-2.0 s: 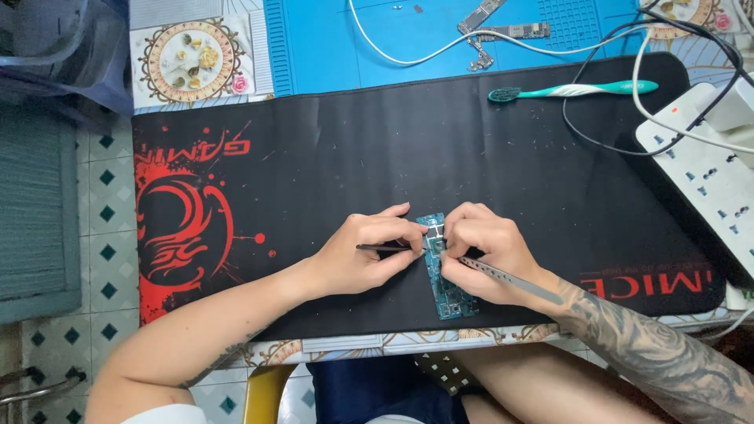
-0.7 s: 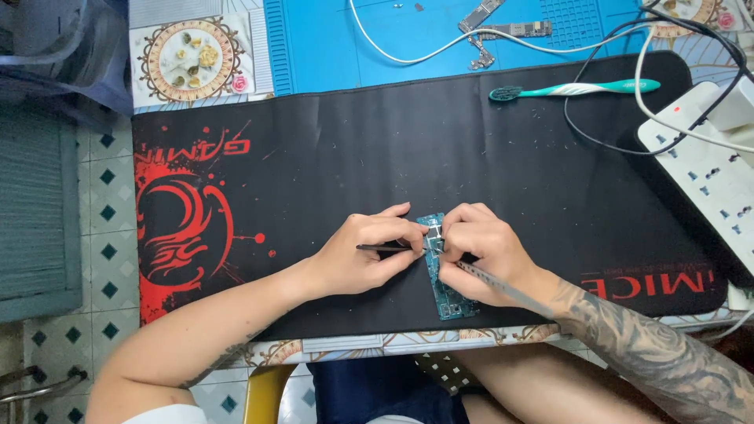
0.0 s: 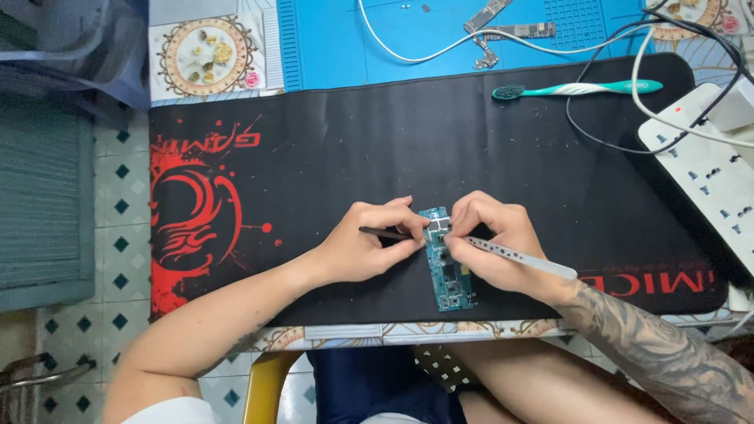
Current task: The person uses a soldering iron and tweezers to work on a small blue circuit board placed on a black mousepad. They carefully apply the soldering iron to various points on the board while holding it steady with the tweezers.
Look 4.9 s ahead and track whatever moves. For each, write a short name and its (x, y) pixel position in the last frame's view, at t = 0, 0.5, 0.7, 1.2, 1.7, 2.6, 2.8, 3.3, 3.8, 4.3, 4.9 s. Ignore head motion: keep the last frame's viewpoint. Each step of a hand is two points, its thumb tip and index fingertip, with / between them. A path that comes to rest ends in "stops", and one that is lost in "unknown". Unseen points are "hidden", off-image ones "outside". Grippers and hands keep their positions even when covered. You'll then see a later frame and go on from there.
black tweezers: (388, 233) (417, 234) stops
silver perforated tweezers: (511, 254) (539, 249) (533, 255) (521, 252) (522, 260) (518, 265) (523, 260) (525, 264) (520, 252) (525, 256) (521, 265)
left hand: (422, 242)/(425, 241) (449, 243)/(448, 247) (448, 242)/(448, 248) (439, 233)/(440, 240) (443, 234)/(442, 240) stops
right hand: (451, 236)/(458, 243) (482, 239)/(490, 244) (477, 241)/(489, 248) (463, 236)/(479, 245) (465, 238)/(480, 252) (461, 238)/(481, 256) (464, 239)/(483, 255) (457, 249)/(483, 260) (463, 238)/(471, 245) (464, 241)/(479, 251) (468, 244)/(483, 257)

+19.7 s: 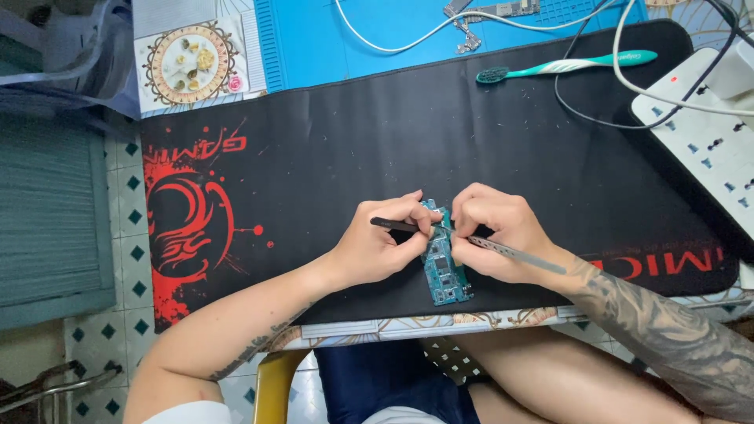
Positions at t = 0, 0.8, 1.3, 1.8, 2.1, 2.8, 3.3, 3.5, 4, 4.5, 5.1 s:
blue circuit board: (444, 253) (444, 253) (445, 254) (445, 253) (445, 253) (444, 253) (445, 254) (444, 254) (445, 254) (442, 254) (451, 223)
black tweezers: (398, 225) (400, 226) (399, 226) (399, 225) (399, 225) (398, 226) (399, 225) (399, 225) (399, 225) (384, 210) (389, 218)
silver perforated tweezers: (508, 251) (512, 251) (513, 252) (514, 252) (514, 253) (510, 250) (513, 251) (514, 252) (515, 257) (510, 260) (494, 259)
left hand: (429, 231)/(429, 234) (430, 230)/(430, 235) (429, 230)/(428, 233) (429, 231)/(428, 234) (429, 231)/(428, 234) (430, 231)/(430, 234) (429, 231)/(429, 234) (429, 231)/(429, 234) (429, 231)/(428, 234) (427, 215)/(417, 217) (426, 218)/(421, 217)
right hand: (456, 235)/(468, 248) (454, 236)/(470, 247) (459, 239)/(477, 252) (461, 241)/(476, 254) (460, 239)/(476, 254) (455, 232)/(468, 247) (455, 235)/(473, 249) (461, 238)/(476, 250) (461, 240)/(474, 254) (460, 223)/(451, 226) (472, 242)/(451, 226)

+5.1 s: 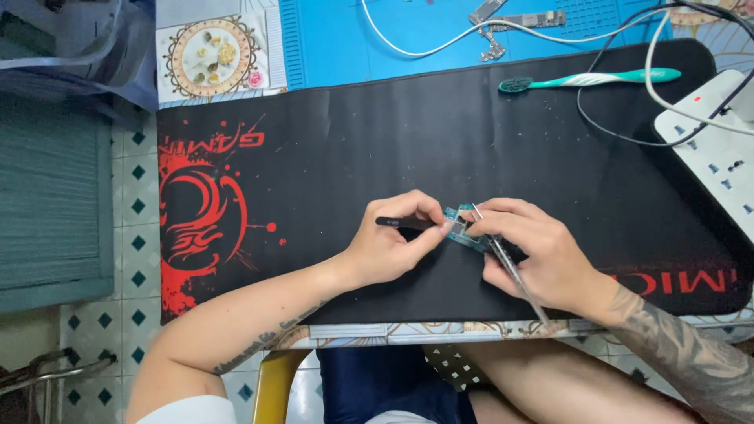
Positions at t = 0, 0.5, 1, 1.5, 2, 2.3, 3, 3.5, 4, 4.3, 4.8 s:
blue circuit board: (470, 231) (480, 237) (484, 245) (474, 235) (490, 235) (487, 235) (485, 238) (479, 237) (483, 218) (481, 221) (483, 248)
black tweezers: (408, 223) (426, 235) (437, 222) (430, 237) (425, 239) (430, 247) (436, 250) (435, 246) (435, 279) (427, 245) (430, 253)
silver perforated tweezers: (511, 269) (524, 271) (527, 270) (525, 271) (558, 256) (561, 274) (540, 289) (531, 275) (535, 248) (530, 252) (572, 279)
left hand: (445, 224)/(441, 223) (457, 240)/(461, 236) (472, 236)/(479, 231) (462, 238)/(471, 237) (462, 235)/(473, 239) (468, 239)/(482, 242) (469, 240)/(481, 241) (463, 243)/(476, 245) (470, 268)/(470, 276) (463, 240)/(462, 243) (466, 255)/(470, 260)
right hand: (488, 250)/(469, 233) (496, 253)/(477, 241) (501, 254)/(485, 243) (488, 252)/(481, 243) (520, 233)/(499, 225) (504, 241)/(510, 249) (489, 251)/(516, 270) (493, 247)/(494, 249) (507, 224)/(502, 219) (504, 231)/(496, 221) (495, 260)/(513, 265)

